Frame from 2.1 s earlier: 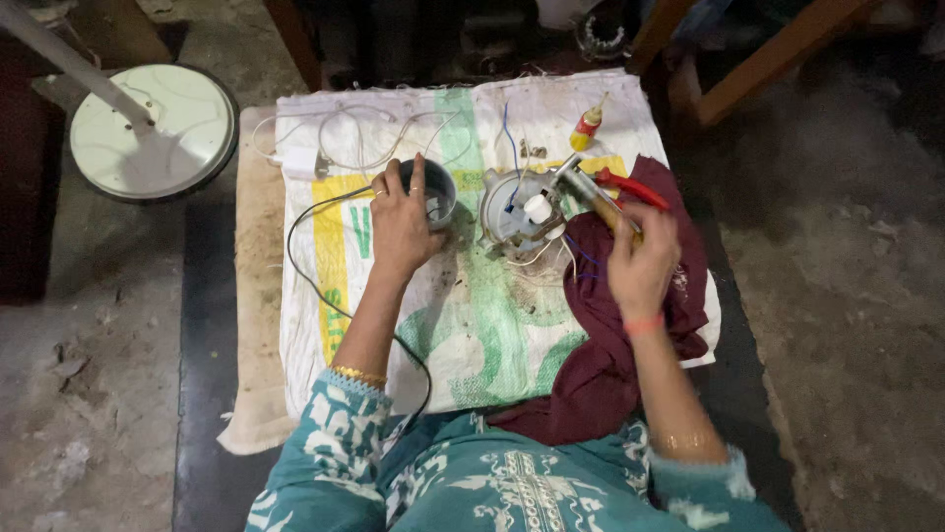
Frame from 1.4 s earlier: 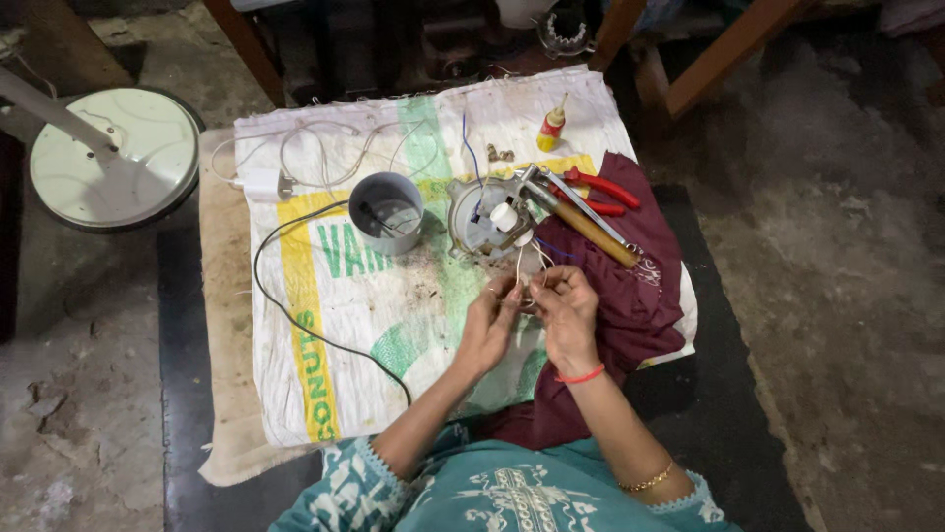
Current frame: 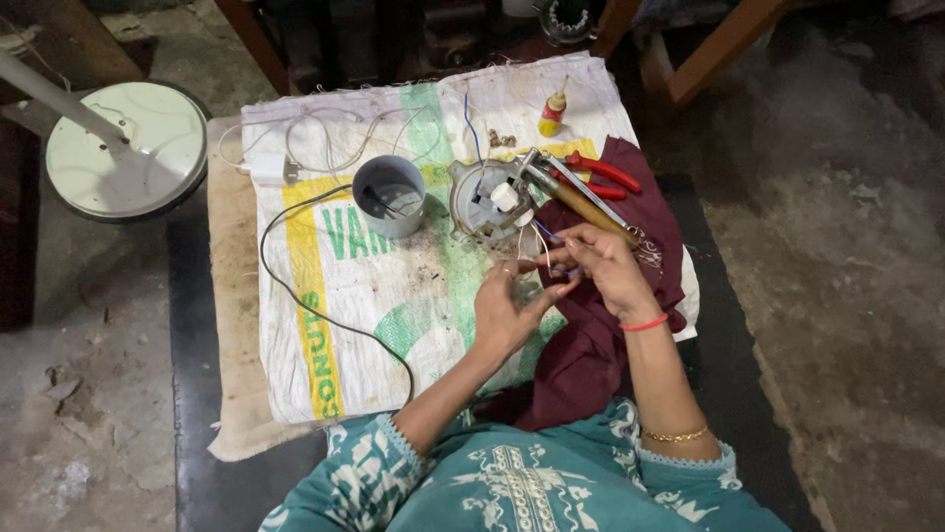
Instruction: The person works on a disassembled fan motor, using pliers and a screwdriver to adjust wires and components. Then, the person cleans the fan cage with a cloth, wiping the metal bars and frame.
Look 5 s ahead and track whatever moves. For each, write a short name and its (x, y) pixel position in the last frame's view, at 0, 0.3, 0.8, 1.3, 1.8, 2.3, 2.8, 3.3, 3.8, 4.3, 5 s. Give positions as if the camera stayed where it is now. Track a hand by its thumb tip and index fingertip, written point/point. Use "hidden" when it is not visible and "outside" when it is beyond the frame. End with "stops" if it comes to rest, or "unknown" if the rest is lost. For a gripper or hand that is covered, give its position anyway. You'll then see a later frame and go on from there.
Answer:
grey cup-shaped motor cover: (390, 194) (390, 194) (390, 194) (390, 194) (390, 194) (390, 194) (401, 183) (399, 179) (402, 177) (391, 178) (399, 174)
left hand: (558, 287)/(531, 265) (547, 272)/(539, 269) (534, 267)/(524, 269) (524, 258)/(516, 258) (544, 272)/(537, 266) (426, 229)/(379, 192) (431, 212)/(345, 168) (429, 206)/(349, 164) (434, 204)/(363, 162) (439, 200)/(331, 156) (434, 186)/(376, 146)
right hand: (571, 240)/(557, 239) (565, 252)/(556, 250) (562, 254)/(561, 253) (564, 265)/(555, 238) (562, 240)/(554, 232) (557, 225)/(552, 232) (557, 228)/(552, 237) (560, 226)/(553, 236) (555, 228)/(550, 237) (567, 222)/(556, 220) (564, 227)/(556, 225)

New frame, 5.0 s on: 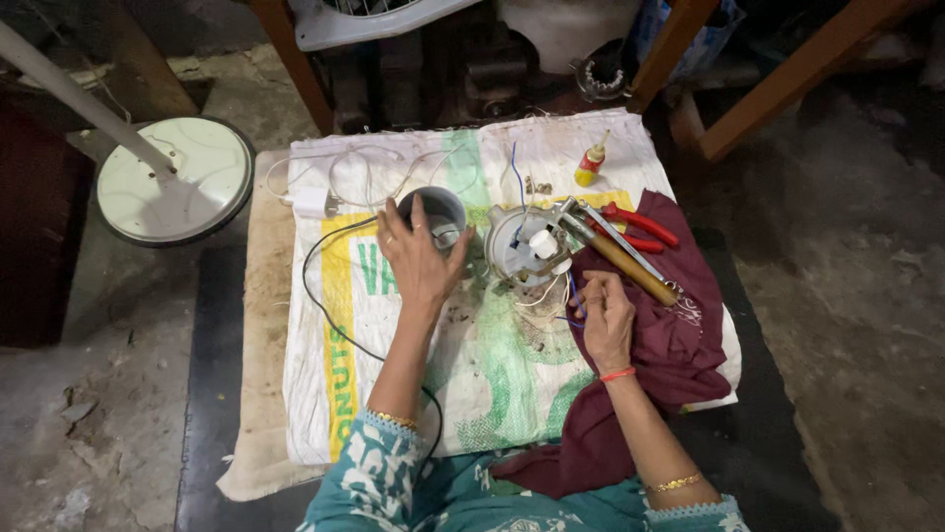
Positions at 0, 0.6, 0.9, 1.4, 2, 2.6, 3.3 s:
grey cup-shaped motor cover: (433, 222) (392, 219) (354, 207) (353, 184) (359, 191) stops
square metal fan cage: (376, 10) (376, 10) (376, 10) (376, 10) (376, 10) outside outside
left hand: (466, 234)/(413, 195) (428, 238)/(359, 197) (389, 224)/(315, 186) (394, 200)/(309, 165) (407, 97)/(413, 102) outside outside

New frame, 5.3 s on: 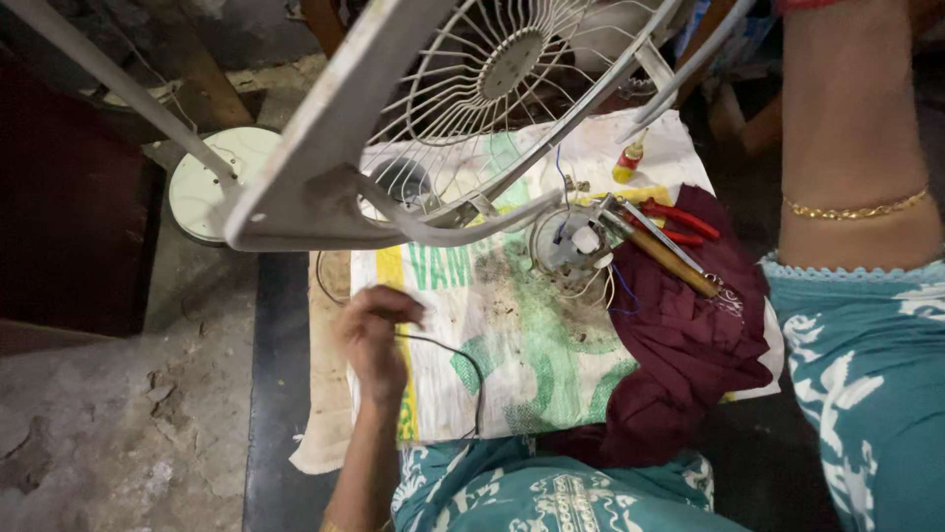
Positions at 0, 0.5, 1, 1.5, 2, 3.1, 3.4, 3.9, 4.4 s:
fan motor with wires: (570, 244) (570, 244) (570, 244) (564, 231) (563, 229) (708, 137) (688, 137) (673, 124) (642, 107)
square metal fan cage: hidden (452, 136) (425, 160) (426, 145) (409, 151) (492, 230) (485, 234) stops
left hand: (358, 296)/(386, 274) (286, 293)/(269, 259) (313, 246)/(281, 165) (286, 221)/(248, 130) (253, 202)/(241, 122) (312, 175)/(347, 162) (332, 173)/(361, 174) (342, 174)/(365, 179) (344, 178)/(366, 177)

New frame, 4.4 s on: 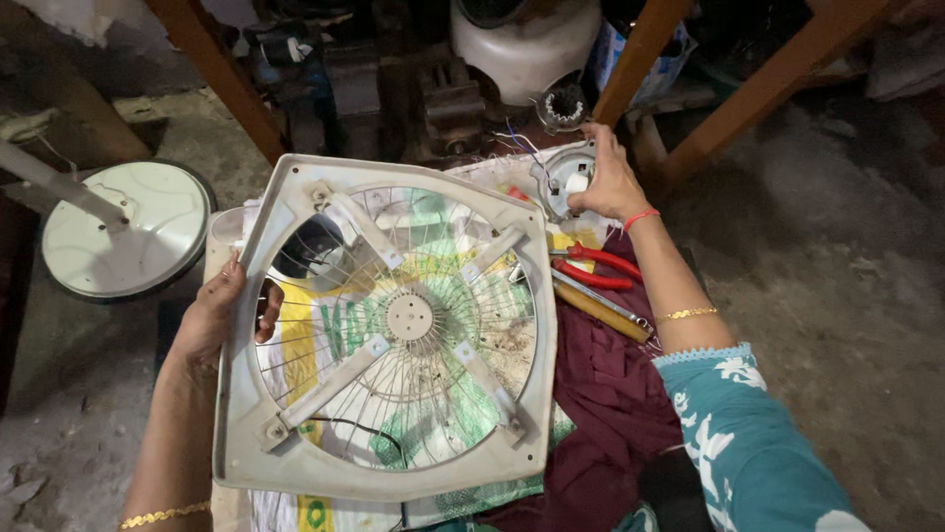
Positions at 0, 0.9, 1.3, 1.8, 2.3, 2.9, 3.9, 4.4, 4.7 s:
fan motor with wires: (573, 180) (572, 181) (573, 218) stops
square metal fan cage: (409, 316) (404, 326) (402, 330) (394, 364) (394, 364) (394, 364) (401, 336) (402, 334) (409, 333)
maroon cloth: (608, 406) (608, 406) (608, 406) (621, 434) (607, 412) (561, 331) (510, 316) (513, 322) (532, 328)
left hand: (235, 260)/(267, 252) (257, 311)/(260, 297) (271, 303)/(263, 280) (471, 300)/(467, 253) (621, 414)/(599, 322) (493, 316)/(468, 283) (429, 247)/(495, 243) (426, 248)/(491, 242) (425, 250)/(499, 248)
right hand: (573, 200)/(589, 130) (572, 183)/(601, 114) (600, 345)/(621, 322) (629, 342)/(630, 343) (648, 315)/(645, 342) (551, 263)/(576, 224) (503, 296)/(508, 256) (510, 288)/(511, 250) (520, 266)/(527, 235)

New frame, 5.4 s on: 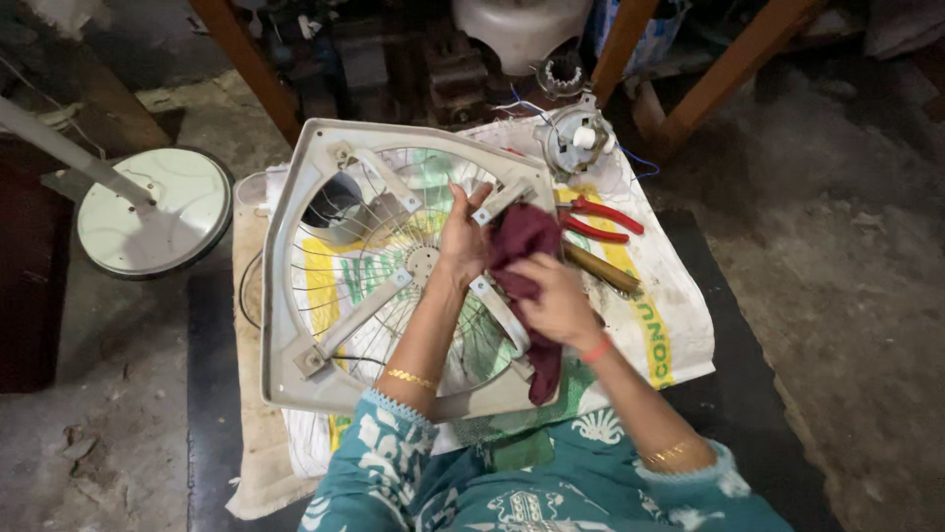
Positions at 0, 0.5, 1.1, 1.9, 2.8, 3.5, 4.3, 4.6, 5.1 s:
maroon cloth: (529, 273) (552, 277) (576, 347) (561, 361) (565, 365) (567, 316) (563, 310) (541, 255) (542, 275)
left hand: (453, 190)/(494, 189) (538, 345)/(474, 306) (524, 356)/(509, 345) (524, 359)/(503, 339) (521, 357)/(510, 367) (519, 353)/(514, 317) (537, 353)/(509, 349) (523, 354)/(504, 322) (500, 351)/(501, 353)
right hand: (526, 291)/(517, 259) (513, 238)/(538, 188) (546, 333)/(552, 303) (541, 308)/(559, 291) (547, 331)/(563, 305) (555, 266)/(555, 234) (564, 239)/(579, 205) (527, 211)/(514, 152) (521, 227)/(507, 181)

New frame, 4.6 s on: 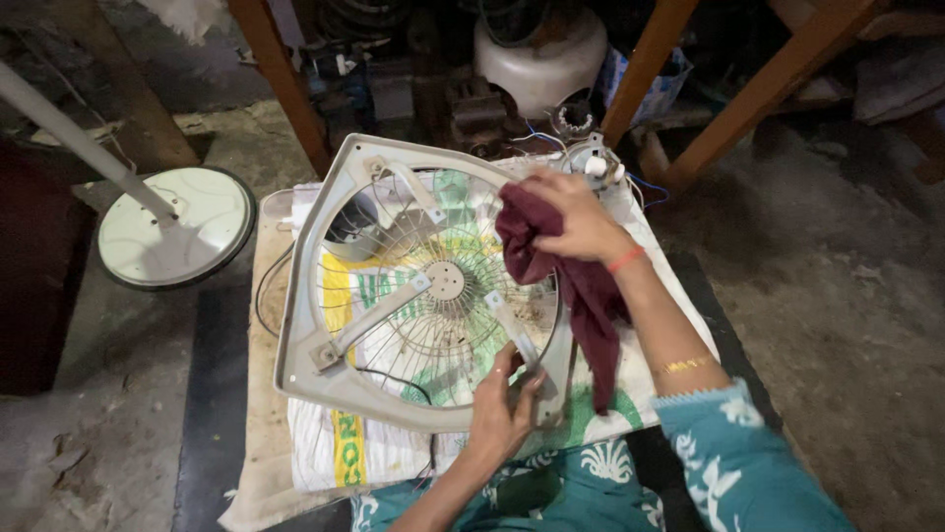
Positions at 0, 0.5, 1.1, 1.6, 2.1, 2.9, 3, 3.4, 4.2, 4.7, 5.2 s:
fan motor with wires: (591, 167) (591, 167) (591, 167) (591, 167) (591, 167) (575, 147) (574, 152) (578, 153) (577, 164) (573, 172) (573, 172)
square metal fan cage: (444, 281) (446, 302) (467, 257) (469, 268) (464, 267) (454, 278) (451, 284) (454, 285) (455, 288) (453, 294) (448, 295)
maroon cloth: (569, 266) (570, 283) (556, 378) (639, 344) (627, 288) (598, 241) (598, 241) (598, 241) (598, 241) (608, 275) (614, 312)
left hand: (536, 374)/(517, 342) (514, 369)/(515, 371) (423, 323)/(414, 321) (422, 305)/(409, 287) (543, 395)/(507, 327) (540, 392)/(519, 382) (539, 396)/(521, 383) (541, 397)/(519, 395) (542, 403)/(513, 372) (565, 368)/(522, 316) (563, 372)/(542, 369)
right hand: (542, 240)/(532, 185) (536, 254)/(525, 212) (532, 330)/(560, 292) (647, 324)/(658, 289) (581, 256)/(575, 222) (544, 132)/(599, 114) (544, 141)/(601, 117) (562, 179)/(569, 129) (575, 159)/(596, 116) (588, 251)/(585, 227) (564, 307)/(563, 280)

